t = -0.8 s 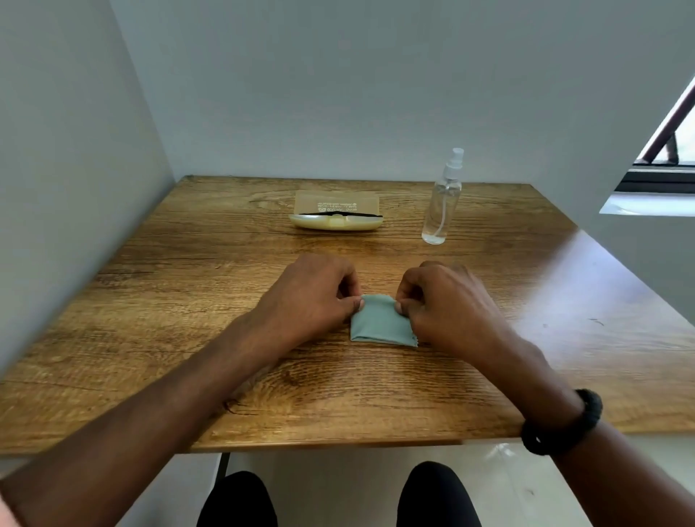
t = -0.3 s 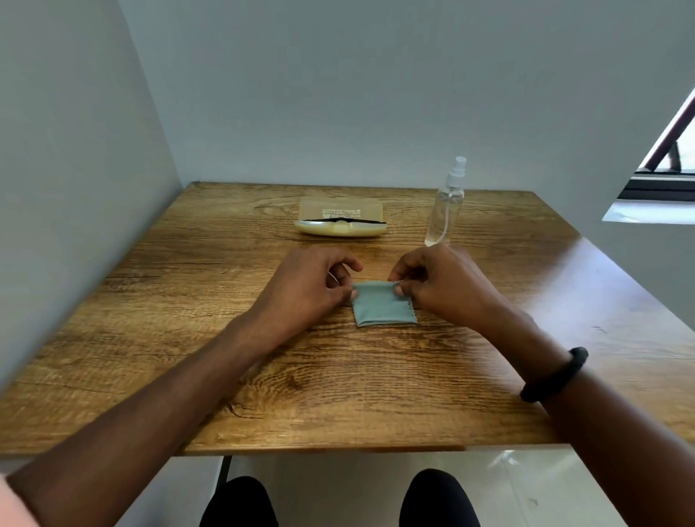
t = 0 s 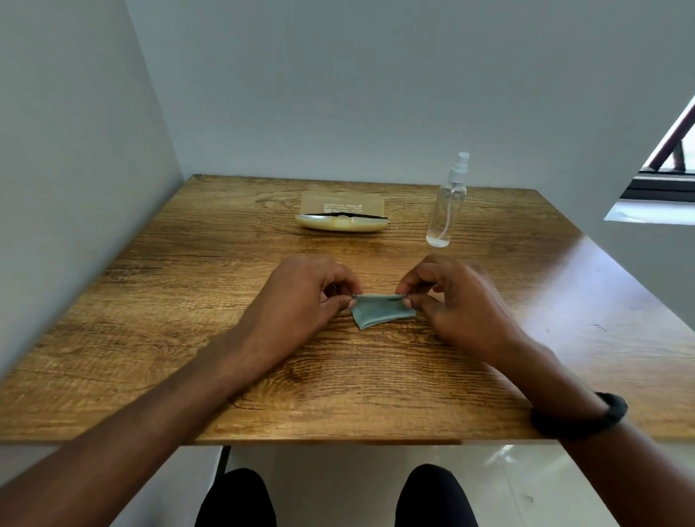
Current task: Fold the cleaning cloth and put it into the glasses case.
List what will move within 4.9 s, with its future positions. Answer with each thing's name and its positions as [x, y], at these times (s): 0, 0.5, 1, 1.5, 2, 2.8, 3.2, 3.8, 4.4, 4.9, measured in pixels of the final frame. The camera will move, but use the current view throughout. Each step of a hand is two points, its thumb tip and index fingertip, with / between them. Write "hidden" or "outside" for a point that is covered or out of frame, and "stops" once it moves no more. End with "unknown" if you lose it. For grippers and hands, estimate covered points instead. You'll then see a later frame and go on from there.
light blue cleaning cloth: [382, 310] [388, 314] [388, 314] [387, 308] [356, 228] [345, 198] [344, 214] [344, 221] stops
left hand: [354, 300]/[364, 285] [362, 315]/[371, 302] [381, 310]/[371, 295] [362, 307]/[358, 297] [326, 228]/[319, 221] [329, 198]/[322, 193] [325, 211]/[322, 208] [326, 215]/[308, 194] [332, 228]/[296, 171] [329, 240]/[294, 169]
right hand: [406, 300]/[398, 293] [422, 304]/[403, 308] [398, 304]/[393, 295] [409, 307]/[411, 300] [383, 218]/[380, 215] [360, 194]/[365, 196] [365, 207]/[366, 210] [367, 210]/[368, 215] [366, 211]/[367, 216] [369, 202]/[373, 210]

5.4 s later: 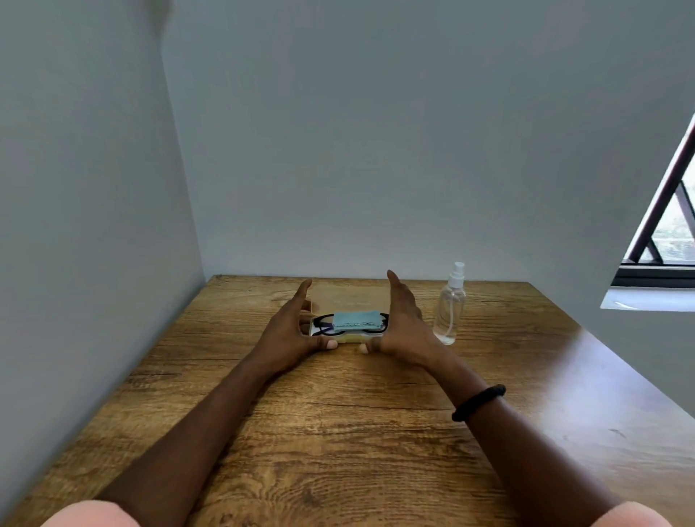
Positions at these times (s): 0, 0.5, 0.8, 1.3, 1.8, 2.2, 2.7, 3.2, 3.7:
translucent yellowish glasses case: [350, 322] [354, 321] [355, 321] [351, 325] [355, 325] [357, 326] [363, 329] stops
clear spray bottle: [450, 309] [450, 309] [450, 309] [450, 309] [450, 309] [450, 309] [450, 309] [450, 309] [423, 308]
left hand: [340, 342]/[311, 277] [340, 344]/[315, 284] [338, 339]/[319, 297] [335, 332]/[329, 304] [337, 330]/[330, 305] [339, 334]/[334, 304] [342, 323]/[323, 284] [342, 334]/[334, 302] [340, 335]/[337, 305]
right hand: [358, 350]/[389, 272] [368, 349]/[390, 282] [368, 343]/[386, 292] [371, 335]/[369, 302] [372, 335]/[369, 303] [376, 338]/[374, 303] [361, 336]/[380, 286] [441, 312]/[475, 294] [412, 323]/[421, 314]

